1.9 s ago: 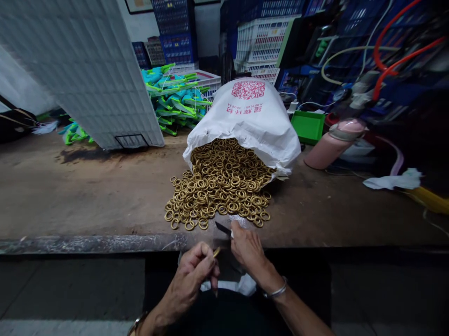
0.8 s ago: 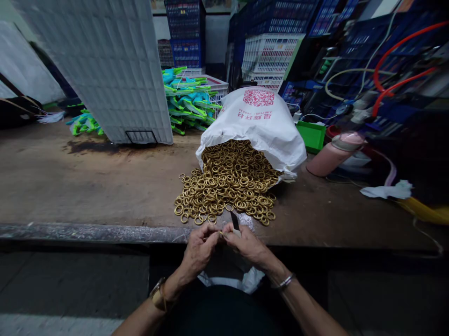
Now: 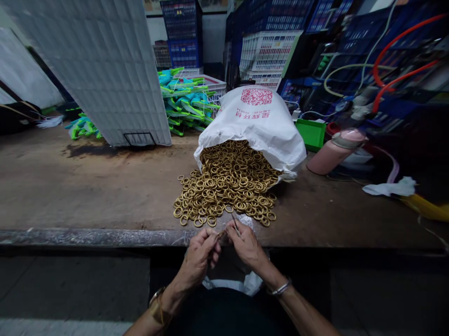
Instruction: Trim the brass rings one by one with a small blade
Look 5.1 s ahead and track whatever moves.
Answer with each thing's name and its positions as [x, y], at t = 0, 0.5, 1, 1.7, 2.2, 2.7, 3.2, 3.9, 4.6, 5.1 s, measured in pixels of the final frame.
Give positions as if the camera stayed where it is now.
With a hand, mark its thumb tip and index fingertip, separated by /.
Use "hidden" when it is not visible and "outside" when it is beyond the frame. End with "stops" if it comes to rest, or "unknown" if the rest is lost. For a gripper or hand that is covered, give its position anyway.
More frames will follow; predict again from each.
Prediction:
small dark trimming blade: [235, 223] [222, 231] [216, 211] [243, 209] [248, 211] [241, 214] [229, 222] [233, 213] [228, 221] [233, 210]
brass ring: hidden hidden hidden hidden hidden hidden hidden [220, 218] [217, 227] [217, 223]
left hand: [217, 233]/[216, 240] [217, 236]/[214, 246] [198, 228]/[200, 228] [215, 219]/[214, 222] [229, 215]/[228, 217] [232, 216]/[232, 222] [227, 216]/[225, 222] [218, 219]/[216, 223] stops
right hand: [227, 227]/[226, 236] [235, 238]/[228, 231] [224, 215]/[221, 209] [233, 208]/[232, 214] [237, 213]/[235, 218] [231, 213]/[233, 220] [240, 229]/[230, 223] [228, 213]/[226, 222] [219, 218]/[221, 228] [219, 216]/[222, 226]

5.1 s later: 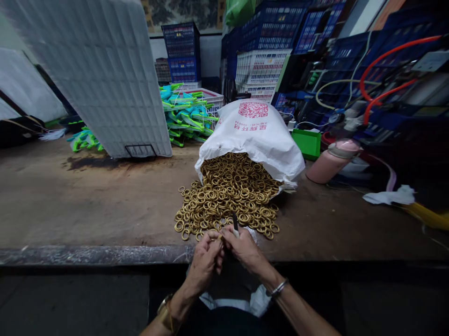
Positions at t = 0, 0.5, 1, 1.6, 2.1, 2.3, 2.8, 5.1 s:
small dark trimming blade: [236, 223] [234, 225] [223, 243] [230, 222] [229, 221] [233, 225] [241, 223] [226, 223]
left hand: [220, 238]/[221, 239] [218, 238]/[216, 245] [216, 236]/[214, 239] [209, 244]/[212, 245] [208, 239]/[210, 243] [207, 236]/[210, 242] [225, 245]/[228, 238] [221, 261]/[225, 260]
right hand: [222, 230]/[225, 241] [223, 233]/[220, 239] [229, 250]/[220, 245] [234, 228]/[231, 218] [236, 227]/[231, 223] [234, 229]/[231, 228] [226, 232]/[226, 234] [236, 226]/[232, 224]

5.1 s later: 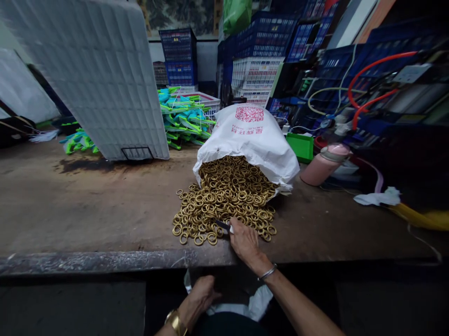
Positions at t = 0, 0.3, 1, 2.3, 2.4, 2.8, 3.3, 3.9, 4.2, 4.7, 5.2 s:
small dark trimming blade: [224, 226] [226, 227] [234, 234] [221, 247] [224, 245] [221, 227] [221, 226] [230, 240] [227, 232] stops
second handful of brass rings: hidden hidden [220, 247] [211, 245] [214, 246] [210, 247] [210, 247] hidden hidden hidden hidden
left hand: [219, 265]/[223, 263] [231, 280]/[232, 281] [221, 249]/[224, 256] [217, 244]/[214, 251] [218, 248]/[216, 256] [213, 245]/[213, 249] [211, 244]/[210, 240] [216, 244]/[217, 246] [218, 244]/[218, 251] [216, 243]/[217, 249] [214, 243]/[214, 251]
right hand: [235, 229]/[230, 227] [237, 233]/[231, 230] [224, 243]/[227, 250] [233, 256]/[224, 249] [235, 252]/[228, 247] [225, 230]/[226, 230] [229, 232]/[227, 229] [222, 240]/[220, 244] [219, 236]/[220, 245] [216, 238]/[222, 245] [219, 234]/[219, 242]

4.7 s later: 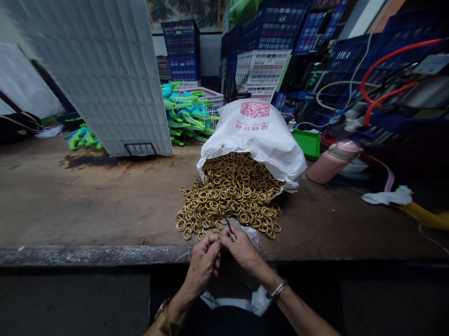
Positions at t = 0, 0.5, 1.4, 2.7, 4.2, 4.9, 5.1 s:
small dark trimming blade: [230, 228] [232, 227] [226, 227] [242, 221] [232, 231] [235, 234] [234, 236]
brass ring: hidden hidden hidden [232, 221] [223, 237] stops
left hand: [220, 240]/[221, 245] [218, 239]/[218, 247] [213, 245]/[212, 251] [207, 236]/[209, 245] [224, 237]/[222, 248] stops
right hand: [220, 235]/[226, 242] [223, 231]/[223, 239] [239, 235]/[229, 227] [234, 217]/[231, 221] [225, 229]/[225, 238] [225, 229]/[225, 238] [224, 231]/[225, 242]

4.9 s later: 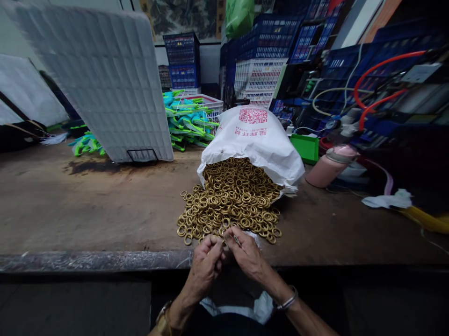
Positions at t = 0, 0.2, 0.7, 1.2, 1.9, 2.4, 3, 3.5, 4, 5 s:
small dark trimming blade: [236, 239] [234, 241] [232, 244] [230, 232] [221, 249] [219, 246] [231, 226] [225, 220] [228, 227] [231, 239]
brass ring: [224, 243] [224, 243] [221, 244] [220, 246] [210, 245] [209, 244] hidden hidden hidden hidden
left hand: [223, 240]/[221, 250] [225, 242]/[222, 250] [223, 245]/[222, 253] [220, 244]/[219, 256] [220, 244]/[218, 251] [217, 244]/[216, 252] [217, 245]/[217, 253] [208, 237]/[211, 246] [206, 237]/[207, 249] [223, 243]/[221, 253]
right hand: [226, 234]/[225, 243] [224, 236]/[226, 247] [222, 238]/[225, 250] [222, 235]/[222, 250] [231, 257]/[222, 247] [232, 251]/[225, 243] [234, 230]/[231, 227] [227, 224]/[227, 223] [229, 230]/[226, 229] [223, 234]/[226, 246]

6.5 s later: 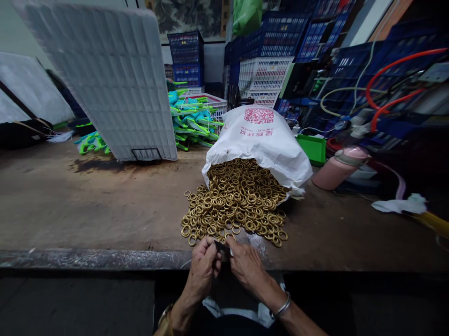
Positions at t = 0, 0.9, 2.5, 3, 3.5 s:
small dark trimming blade: [223, 247] [230, 233] hidden hidden hidden
right hand: [237, 259]/[226, 249] [232, 236]/[234, 232] unknown

